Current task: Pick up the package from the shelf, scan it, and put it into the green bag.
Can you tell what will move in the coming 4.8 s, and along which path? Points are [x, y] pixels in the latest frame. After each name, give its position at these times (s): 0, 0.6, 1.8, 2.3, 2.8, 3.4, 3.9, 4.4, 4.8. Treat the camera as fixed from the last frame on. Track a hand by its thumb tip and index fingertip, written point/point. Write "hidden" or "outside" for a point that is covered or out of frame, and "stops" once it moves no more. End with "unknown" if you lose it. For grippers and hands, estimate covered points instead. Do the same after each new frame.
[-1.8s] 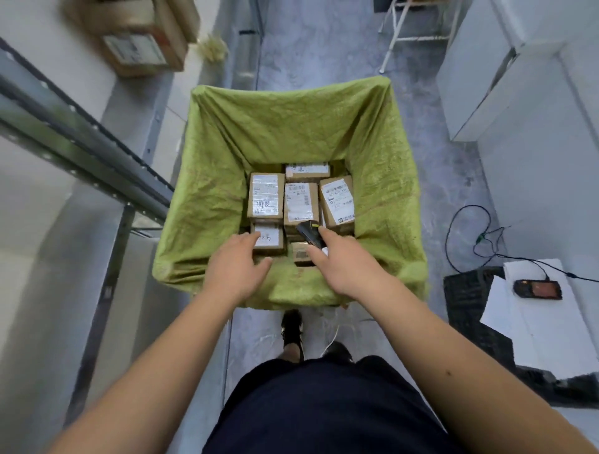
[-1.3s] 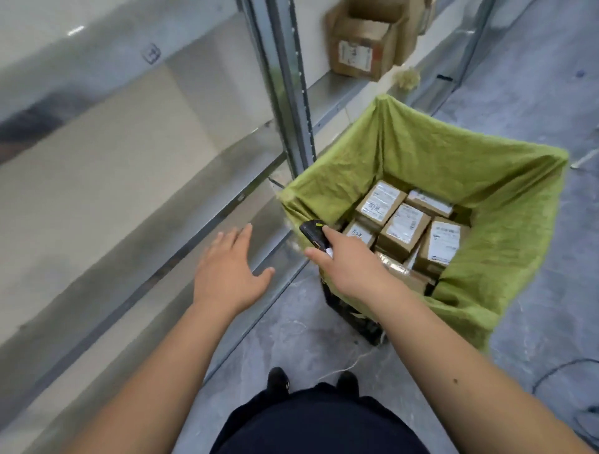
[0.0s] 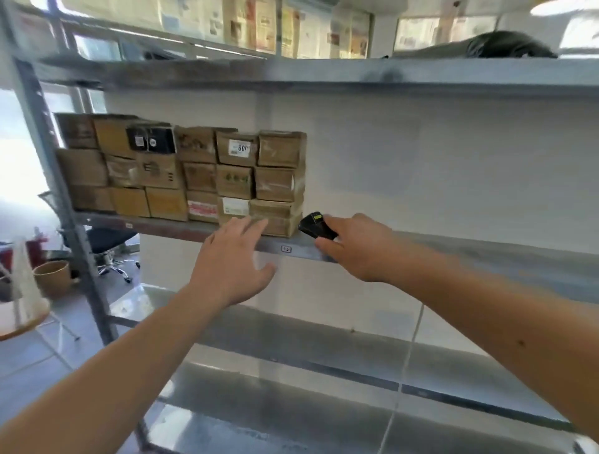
black handheld barcode scanner: [317, 227] [316, 154] [372, 159] [447, 195] [465, 222] [425, 240] [410, 256] [508, 331] outside
cardboard box marked 7786: [282, 149] [282, 149] [339, 147] [408, 183] [426, 201] [401, 197] [393, 206] [462, 246] outside
left hand: [276, 261]/[263, 216] [290, 160]/[276, 124] [345, 163]/[343, 130] [407, 188]/[391, 149] [428, 217]/[412, 168] [404, 224]/[401, 170] [395, 234]/[399, 179] [456, 283]/[465, 208] outside
right hand: [319, 235]/[328, 232] [315, 158]/[321, 157] [367, 164]/[373, 171] [440, 197]/[446, 205] [460, 222]/[463, 230] [423, 241]/[430, 246] [405, 258]/[418, 269] [480, 331]/[507, 333] outside

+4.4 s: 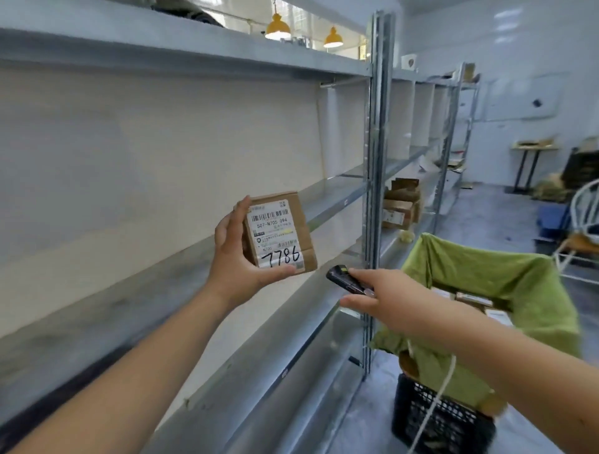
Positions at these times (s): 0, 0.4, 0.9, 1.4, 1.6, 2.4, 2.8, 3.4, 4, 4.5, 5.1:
black handheld barcode scanner: [346, 280] [463, 311] [515, 303] [485, 290] [475, 287] [479, 301] [481, 306] [481, 304] [469, 302] [439, 300] [380, 395]
cardboard box marked 7786: [279, 235] [403, 283] [453, 296] [445, 270] [443, 277] [441, 318] [435, 324] [442, 309] [442, 314] stops
left hand: [296, 273]/[253, 196] [422, 312]/[382, 251] [470, 314]/[433, 267] [454, 275]/[429, 247] [448, 279]/[430, 256] [449, 314]/[435, 299] [434, 324]/[429, 309] [455, 309]/[451, 305] [458, 293]/[447, 281] [437, 308]/[414, 296] [404, 452]/[350, 430]
right hand: [339, 297]/[342, 281] [461, 317]/[457, 305] [516, 307]/[515, 310] [484, 291]/[487, 294] [472, 285]/[480, 288] [476, 296]/[487, 306] [477, 303]/[488, 309] [474, 301]/[492, 306] [469, 303]/[472, 302] [444, 304]/[433, 292] [395, 410]/[364, 379]

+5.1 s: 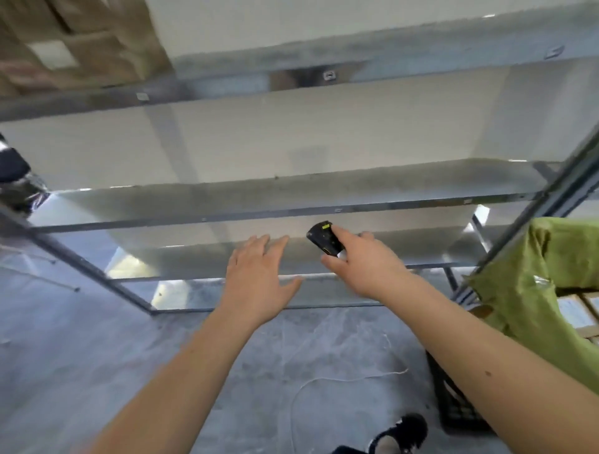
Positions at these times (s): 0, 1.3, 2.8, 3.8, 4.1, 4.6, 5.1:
black handheld barcode scanner: [326, 239] [142, 48] outside [228, 1] [231, 45] [234, 59] [263, 97]
cardboard box with scribbled label: [117, 14] [117, 14] outside outside [206, 4] [204, 2] [191, 41]
left hand: [300, 272]/[282, 230] [112, 70]/[88, 25] outside [193, 16]/outside [214, 38]/outside [214, 38]/outside [187, 83]/outside
right hand: [321, 251]/[330, 223] [140, 60]/[149, 48] outside [220, 10]/[234, 15] [223, 46]/[239, 49] [225, 63]/[242, 60] [252, 106]/[266, 111]

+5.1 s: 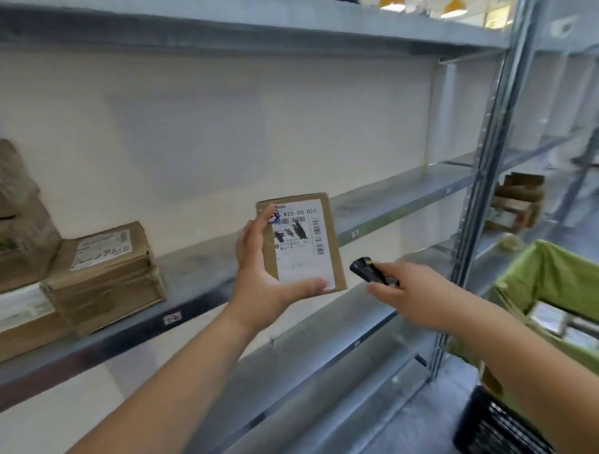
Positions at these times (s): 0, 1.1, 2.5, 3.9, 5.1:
black handheld barcode scanner: [370, 272] outside outside outside [438, 308]
cardboard box with scribbled label: [300, 245] outside outside outside hidden
left hand: [327, 287]/[274, 208] outside/[581, 350] outside [587, 315]/[587, 300] [435, 333]/[395, 302]
right hand: [369, 284]/[368, 283] outside outside outside [446, 315]/[431, 298]

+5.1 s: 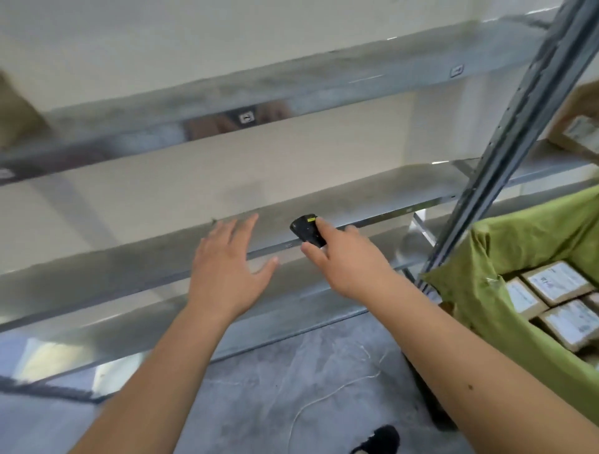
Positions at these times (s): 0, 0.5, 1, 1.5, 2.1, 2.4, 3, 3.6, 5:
black handheld barcode scanner: [309, 230] [44, 246] outside outside [16, 88] [20, 95] [1, 92] [14, 126] [68, 97]
cardboard box marked 100291: [17, 117] [17, 117] [17, 117] [17, 117] [50, 124] [68, 120] [56, 88] [62, 62] [92, 67]
left hand: [277, 255]/[253, 211] [1, 297]/outside outside outside outside outside outside [1, 112]/outside [0, 103]/outside
right hand: [304, 240]/[317, 217] [30, 269]/[62, 222] outside outside [7, 99]/[35, 97] [9, 103]/[41, 106] outside/[17, 97] outside/[37, 128] [54, 113]/[77, 93]

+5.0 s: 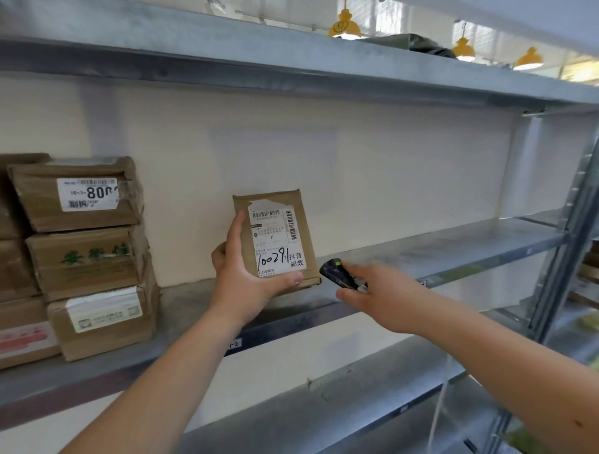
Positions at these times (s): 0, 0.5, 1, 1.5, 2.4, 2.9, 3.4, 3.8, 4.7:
black handheld barcode scanner: [340, 275] [378, 300] [512, 410] outside outside outside outside outside outside
cardboard box marked 100291: [276, 242] [313, 256] [422, 337] outside outside outside outside outside outside
left hand: [302, 282]/[243, 211] [332, 303]/[284, 215] [442, 409]/[395, 277] outside/[569, 373] outside outside outside outside outside
right hand: [336, 289]/[335, 271] [370, 315]/[375, 299] [493, 426]/[500, 392] outside outside outside outside outside outside

